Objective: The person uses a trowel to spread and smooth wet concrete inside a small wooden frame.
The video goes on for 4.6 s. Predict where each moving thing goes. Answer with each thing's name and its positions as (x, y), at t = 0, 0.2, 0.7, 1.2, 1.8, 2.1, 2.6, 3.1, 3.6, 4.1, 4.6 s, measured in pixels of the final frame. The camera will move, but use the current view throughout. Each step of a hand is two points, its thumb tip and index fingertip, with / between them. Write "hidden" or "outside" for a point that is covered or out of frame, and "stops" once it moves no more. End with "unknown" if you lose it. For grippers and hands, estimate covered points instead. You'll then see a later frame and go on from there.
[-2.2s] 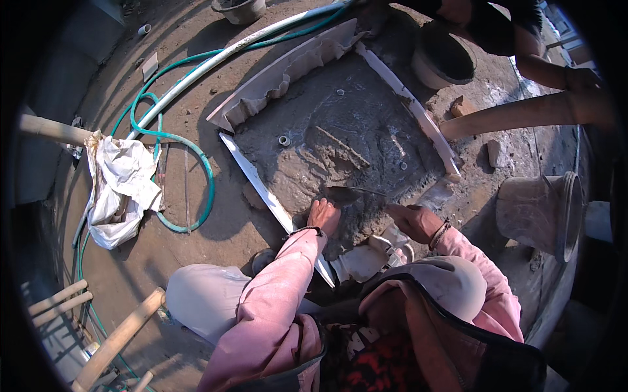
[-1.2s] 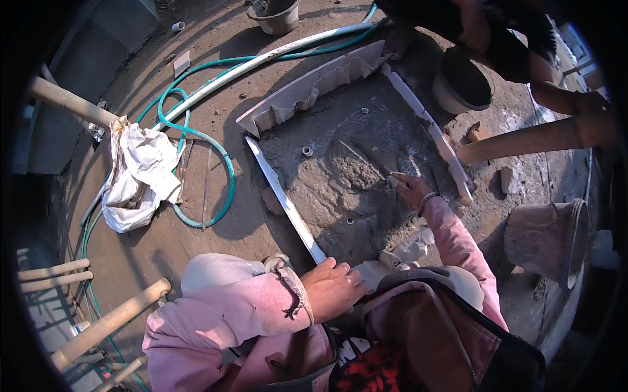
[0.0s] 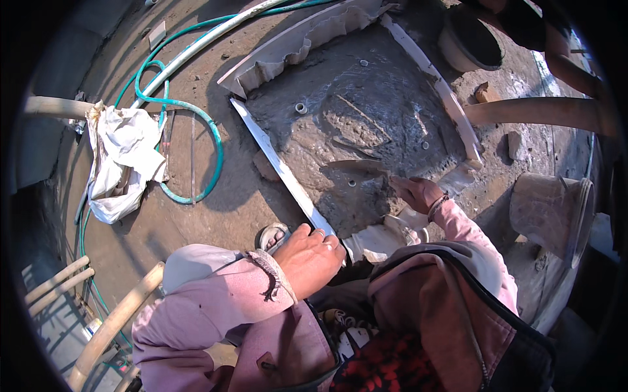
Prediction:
metal trowel with wooden handle: (371, 170) (375, 161) (405, 153) (402, 161) (399, 162) (389, 158) (387, 171) (403, 198) (380, 217) (386, 143) (369, 143)
left hand: (331, 265)/(330, 254) (338, 230)/(335, 221) (348, 192)/(347, 191) (342, 189)/(343, 187) (342, 191)/(341, 191) (342, 192)/(341, 192) (343, 191)/(341, 192) (343, 190)/(343, 191) (346, 192)/(345, 192) (325, 254)/(328, 237) (349, 300)/(363, 280)
right hand: (402, 193)/(395, 178) (401, 188)/(395, 174) (420, 191)/(419, 173) (420, 199)/(417, 180) (418, 199)/(415, 178) (404, 186)/(400, 173) (408, 194)/(401, 181) (428, 215)/(419, 207) (417, 224)/(412, 217) (408, 182)/(406, 162) (386, 177)/(382, 157)

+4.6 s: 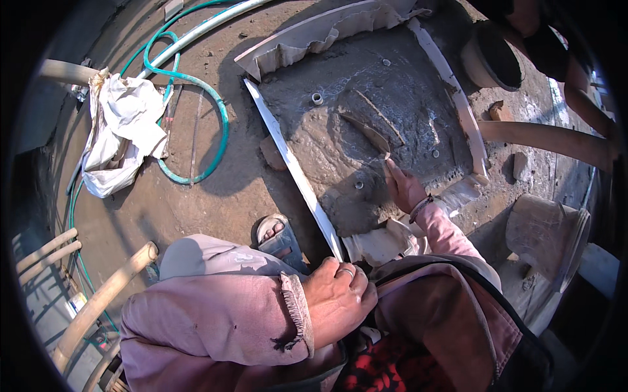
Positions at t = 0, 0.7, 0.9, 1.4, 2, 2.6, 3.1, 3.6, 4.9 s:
metal trowel with wooden handle: (378, 143) (351, 141) (328, 135) (320, 128) (305, 121) (360, 118) (377, 97) (381, 89) (356, 67)
left hand: (351, 305)/(367, 285) (352, 312)/(357, 297) (353, 311)/(350, 300) (340, 307)/(330, 300) (322, 307)/(315, 297) (331, 295)/(329, 282) (307, 136)/(307, 115) (318, 129)/(317, 101) (316, 130)/(314, 105)
right hand: (390, 179)/(389, 159) (363, 181)/(363, 160) (345, 169)/(342, 149) (333, 161)/(331, 144) (317, 157)/(314, 138) (370, 159)/(369, 139) (382, 142)/(386, 118) (398, 119)/(394, 103) (379, 84)/(371, 75)

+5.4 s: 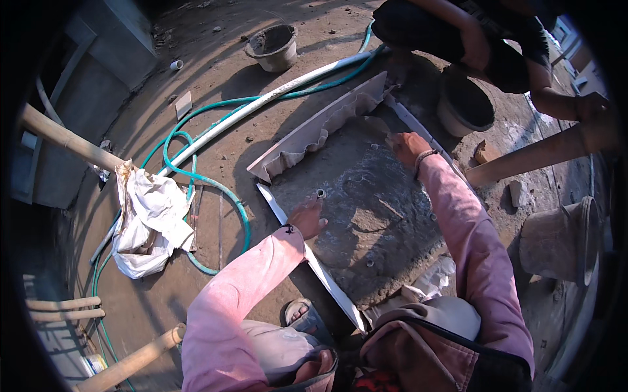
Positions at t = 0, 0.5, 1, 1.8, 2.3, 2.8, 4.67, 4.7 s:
metal trowel with wooden handle: (380, 132) (416, 136) (420, 177) (430, 216) (397, 229) (370, 241) (392, 290) (392, 292)
left hand: (324, 221)/(320, 197) (321, 221)/(318, 198) (365, 253)/(371, 216) (346, 340)/(363, 302) (344, 354)/(365, 317) (343, 357)/(365, 321) (331, 361)/(361, 328) (333, 359)/(361, 327)
right hand: (397, 146)/(392, 138) (414, 153)/(414, 148) (424, 197)/(424, 187) (443, 236)/(441, 228) (412, 261)/(408, 246) (398, 265)/(389, 254) (431, 291)/(421, 287) (431, 293)/(421, 288)

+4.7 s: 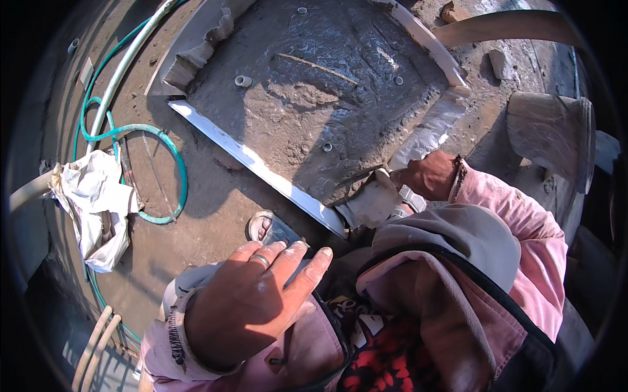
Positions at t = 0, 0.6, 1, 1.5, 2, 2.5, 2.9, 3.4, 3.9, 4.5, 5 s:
metal trowel with wooden handle: (365, 180) (365, 176) (394, 136) (397, 137) (373, 122) (375, 170) (356, 166) (356, 91) (263, 96) (301, 122) (313, 135)
left hand: (299, 305)/(323, 255) (306, 305)/(327, 255) (302, 304)/(325, 250) (302, 307)/(323, 253) (304, 306)/(324, 251) (313, 324)/(327, 284) (312, 330)/(323, 300) (307, 313)/(317, 289) (307, 312)/(317, 286) (309, 314)/(314, 292) (304, 315)/(314, 288)
right hand: (415, 177)/(402, 171) (419, 173)/(403, 165) (438, 148)/(421, 136) (445, 153)/(429, 142) (421, 140)/(406, 131) (423, 177)/(408, 170) (411, 175)/(393, 168) (401, 122)/(390, 111) (316, 109)/(297, 96) (356, 125)/(332, 116) (367, 131)/(342, 126)

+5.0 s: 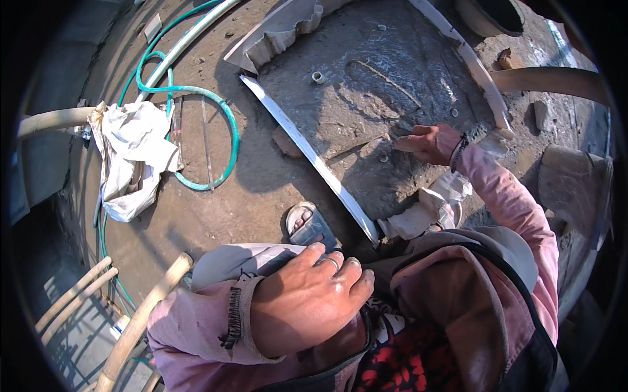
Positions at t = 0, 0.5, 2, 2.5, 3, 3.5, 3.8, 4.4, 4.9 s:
metal trowel with wooden handle: (371, 143) (377, 151) (342, 125) (340, 112) (403, 100) (442, 89) (391, 76) (416, 65) (422, 49)
left hand: (345, 301)/(361, 276) (348, 302)/(361, 277) (343, 299)/(358, 272) (343, 302)/(357, 273) (342, 306)/(360, 274) (336, 291)/(360, 266) (340, 279)/(355, 251) (334, 281)/(355, 254) (343, 277)/(358, 246)
right hand: (420, 151)/(399, 141) (425, 155)/(404, 148) (396, 137)/(387, 123) (377, 141)/(374, 127) (405, 130)/(407, 123) (465, 140)/(464, 118) (417, 101)/(411, 88) (441, 94)/(436, 83) (424, 63)/(423, 65)

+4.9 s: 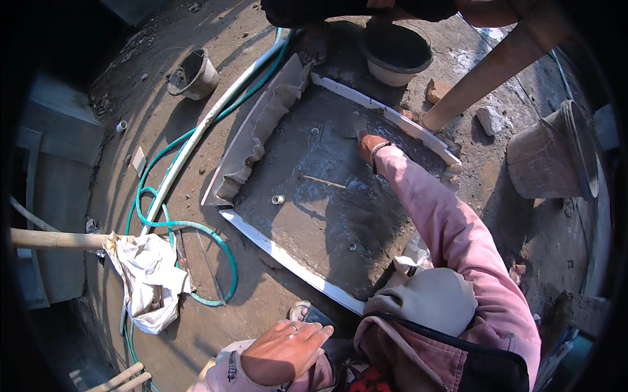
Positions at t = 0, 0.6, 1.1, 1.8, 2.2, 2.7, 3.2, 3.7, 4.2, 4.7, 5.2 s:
metal trowel with wooden handle: (357, 130) (352, 129) (355, 128) (305, 141) (305, 147) (295, 156) (298, 160) (313, 148) (295, 160) (255, 204) (268, 200)
left hand: (320, 354)/(328, 330) (319, 355)/(329, 331) (317, 357)/(325, 332) (318, 366)/(328, 341) (316, 366)/(325, 342) (317, 367)/(325, 346) (316, 363)/(326, 342) (316, 364)/(329, 342) (319, 353)/(324, 339) (320, 359)/(325, 346) (322, 362)/(329, 347)
right hand: (363, 144)/(364, 144) (370, 149)/(370, 144) (362, 138)/(363, 136) (311, 160)/(313, 159) (315, 157)/(320, 154) (310, 160)/(313, 158) (316, 160)/(315, 154) (340, 161)/(332, 149) (308, 173)/(315, 174) (263, 219)/(270, 217) (264, 223)/(275, 217)

